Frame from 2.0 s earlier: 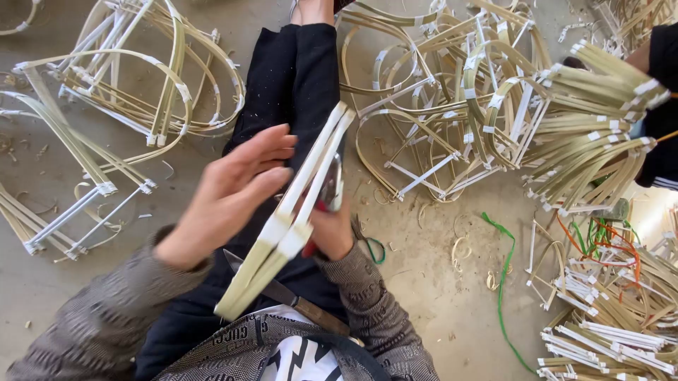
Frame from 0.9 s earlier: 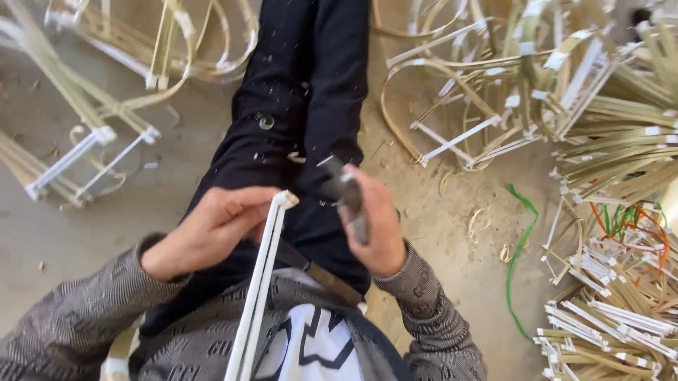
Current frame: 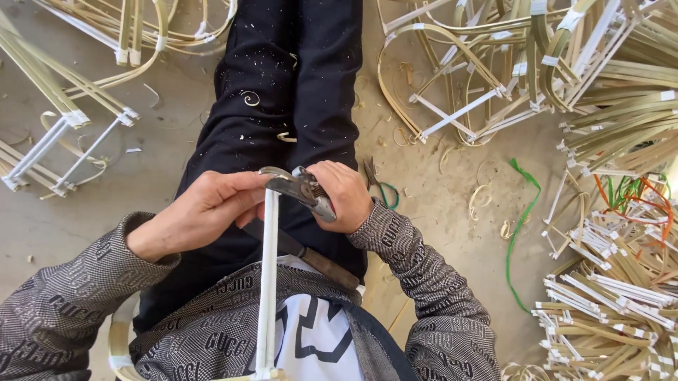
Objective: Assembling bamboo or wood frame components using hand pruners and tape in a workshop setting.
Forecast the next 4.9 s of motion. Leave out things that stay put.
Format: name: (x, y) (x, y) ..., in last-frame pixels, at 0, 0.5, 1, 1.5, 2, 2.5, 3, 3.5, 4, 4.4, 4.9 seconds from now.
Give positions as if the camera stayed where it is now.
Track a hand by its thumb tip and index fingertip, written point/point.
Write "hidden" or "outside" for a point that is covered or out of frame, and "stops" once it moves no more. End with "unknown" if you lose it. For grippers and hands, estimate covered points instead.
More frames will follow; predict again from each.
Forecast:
red-handled pruning shears: (309, 194) (353, 147) (322, 161) (392, 178) (298, 186) (300, 171) stops
wooden-handled knife: (305, 254) (305, 254) (305, 254) (305, 254) (305, 254) (305, 254) (305, 254) (297, 242) (311, 218) (294, 250) (304, 236)
taped U-shaped bamboo frame: (238, 302) (224, 144) (246, 272) (244, 286) (215, 161) (277, 145) (372, 122) (281, 136) (313, 177) (324, 198) (314, 203)
left hand: (264, 193)/(286, 187) (184, 251)/(196, 195) (290, 174)/(297, 138) (274, 180)/(291, 157) (155, 65)/(172, 47) (162, 68)/(167, 23) (274, 158)/(285, 124) (245, 175)/(262, 161) (221, 198)/(243, 180) (235, 208)/(254, 192) (230, 213)/(248, 195)
right hand: (310, 200)/(307, 174) (312, 178)/(315, 147) (282, 194)/(286, 167) (355, 172)/(369, 138) (294, 225)/(298, 151) (310, 245)/(308, 219) (327, 249)/(337, 211) (296, 247)/(299, 223) (298, 224)/(293, 201) (267, 220)/(257, 186) (275, 203)/(265, 177)

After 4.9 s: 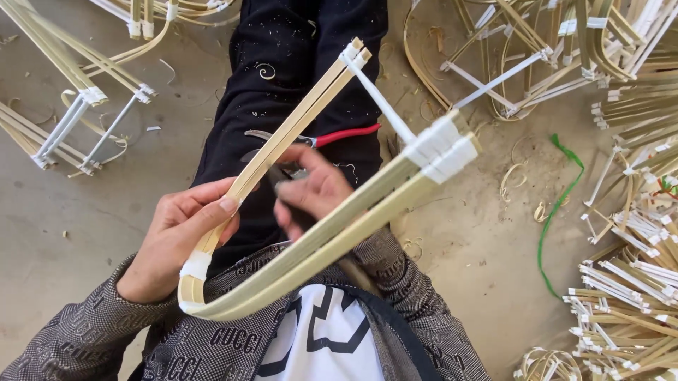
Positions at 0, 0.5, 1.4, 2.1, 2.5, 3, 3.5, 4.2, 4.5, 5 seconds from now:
wooden-handled knife: (312, 224) (299, 228) (302, 230) (333, 228) (307, 228) (309, 232) (317, 222) (346, 226) (368, 215) (346, 228)
taped U-shaped bamboo frame: (323, 190) (315, 191) (316, 196) (310, 196) (312, 196) (314, 197) (319, 193) (306, 204) (303, 146) (329, 131)
left hand: (230, 203)/(251, 181) (227, 201)/(249, 181) (226, 205)/(246, 183) (229, 212)/(247, 189) (227, 210)/(244, 187) (226, 211)/(247, 188) (230, 210)/(250, 187) (228, 214)/(248, 197) (190, 183)/(193, 144) (227, 225)/(208, 187)
right hand: (279, 192)/(269, 160) (271, 198)/(259, 174) (272, 202)/(253, 178) (294, 180)/(281, 156) (281, 195)/(271, 165) (279, 204)/(267, 173) (287, 189)/(271, 171) (334, 138)/(325, 123) (353, 150)/(342, 122) (327, 173)/(307, 157)

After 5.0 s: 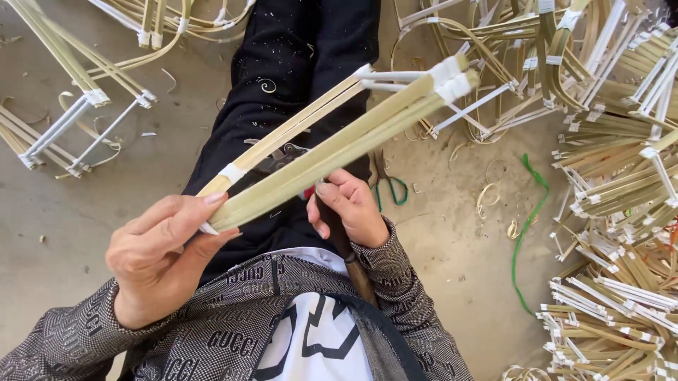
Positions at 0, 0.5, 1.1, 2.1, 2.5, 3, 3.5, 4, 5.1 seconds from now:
red-handled pruning shears: (288, 156) (288, 156) (288, 156) (288, 156) (288, 156) (294, 177) (347, 186) (314, 208) (313, 204)
wooden-handled knife: (339, 235) (332, 234) (323, 255) stops
taped U-shaped bamboo frame: (328, 143) (357, 185) (321, 78) hidden hidden hidden hidden hidden hidden
taped U-shaped bamboo frame: (44, 76) (44, 76) (44, 76) (289, 130) (266, 168) (198, 247) (217, 295) (238, 299) (230, 297)
left hand: (229, 228)/(215, 190) (230, 260)/(226, 227) (201, 156)/(207, 108) (219, 134)/(232, 127) (224, 112)/(236, 82) (227, 155)/(251, 126) (250, 187)/(266, 167) (264, 203)/(281, 187) (265, 196)/(284, 173)
right hand: (322, 183)/(303, 169) (312, 183)/(301, 156) (338, 155)/(326, 148) (302, 245)/(280, 210) (226, 300)/(214, 292) (315, 206)/(299, 148) (329, 195)/(327, 176) (298, 218)/(294, 200) (319, 222)/(315, 167)

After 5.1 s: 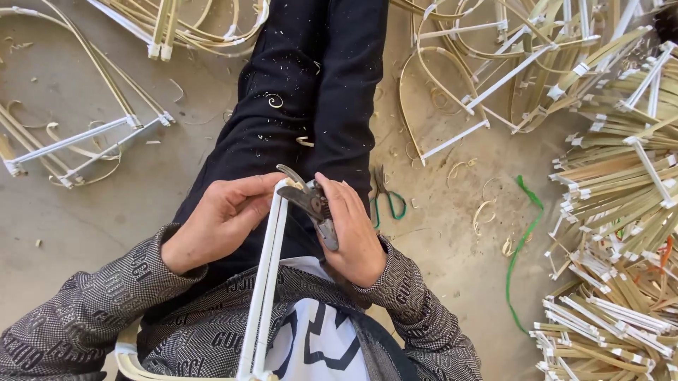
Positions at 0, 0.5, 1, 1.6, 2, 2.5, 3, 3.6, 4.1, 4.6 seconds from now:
red-handled pruning shears: (318, 210) (321, 211) (328, 170) (349, 154) (349, 161) (348, 197) (326, 218) (320, 205) (317, 148) (303, 143)
taped U-shaped bamboo frame: (228, 302) (226, 304) (221, 274) (262, 240) (267, 269) (237, 288) (216, 302) (224, 302) (102, 169) (271, 127)
left hand: (272, 200)/(291, 179) (275, 206)/(293, 187) (265, 181)/(285, 166) (239, 296)/(287, 255) (271, 222)/(293, 174) (289, 189)/(308, 173) (280, 213)/(301, 196) (276, 205)/(291, 189) (179, 95)/(199, 81) (163, 75)/(156, 24)
right hand: (322, 228)/(321, 174) (316, 220)/(323, 168) (320, 175)/(331, 162) (315, 176)/(313, 153) (312, 186)/(314, 164) (334, 210)/(336, 177) (330, 242)/(327, 183) (319, 207)/(319, 178) (299, 187)/(325, 114) (318, 232)/(316, 190)

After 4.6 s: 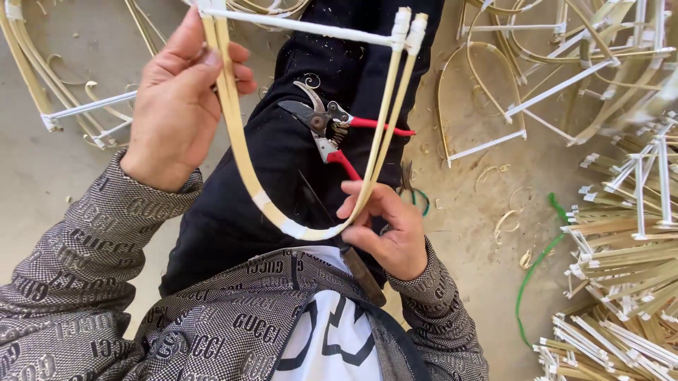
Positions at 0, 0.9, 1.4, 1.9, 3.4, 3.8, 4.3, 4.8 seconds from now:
red-handled pruning shears: (337, 129) (337, 129) (337, 129) (346, 138) (372, 221) (405, 209) (371, 209) (361, 208)
taped U-shaped bamboo frame: (312, 116) (577, 27) hidden hidden hidden hidden hidden hidden
taped U-shaped bamboo frame: hidden outside (179, 18) (233, 243) (304, 285) (284, 275) (279, 280) (254, 270)
left hand: (212, 51)/outside outside unknown
right hand: (346, 230)/(348, 186) (430, 169)/(433, 146) (381, 159)/(378, 131) (341, 176)/(362, 118) (372, 223)/(372, 202) (371, 220)/(369, 200) (368, 213)/(367, 193) (362, 225)/(368, 172)

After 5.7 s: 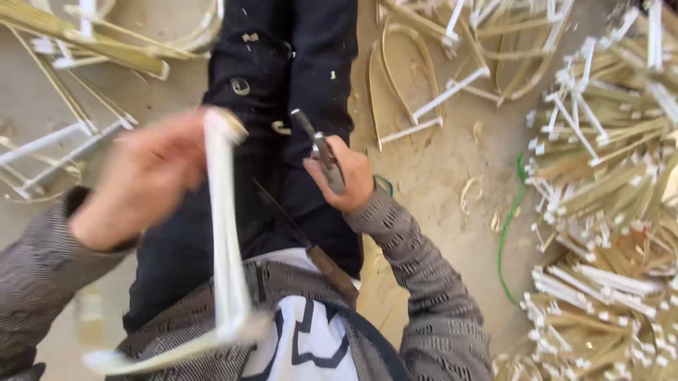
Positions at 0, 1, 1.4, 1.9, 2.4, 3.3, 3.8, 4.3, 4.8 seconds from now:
red-handled pruning shears: (323, 157) (319, 173) (320, 208) (330, 188) (296, 203) (264, 137) stops
wooden-handled knife: (310, 248) (310, 248) (310, 248) (310, 248) (310, 248) (310, 248) (310, 248) (269, 198) (369, 226)
taped U-shaped bamboo frame: (191, 265) (236, 280) (240, 288) (214, 283) (205, 293) (202, 105) (339, 87) outside outside
taped U-shaped bamboo frame: (79, 37) (79, 37) (79, 37) (79, 37) (79, 37) (79, 37) (79, 37) (79, 37) outside
left hand: (194, 149)/(217, 127) (269, 180)/(285, 157) (256, 188)/(277, 172) (246, 183)/(266, 172) (250, 209)/(275, 195) (31, 78)/(31, 3) (172, 167)/(148, 40) (103, 70)/(94, 39) (68, 33)/(70, 17)
right hand: (307, 172)/(318, 158) (289, 199)/(293, 159) (312, 216)/(315, 194) (316, 193)/(316, 158) (295, 211)/(291, 159) (302, 155)/(291, 124) (357, 140)/(346, 122) (271, 239)/(273, 191) (363, 218)/(376, 190)

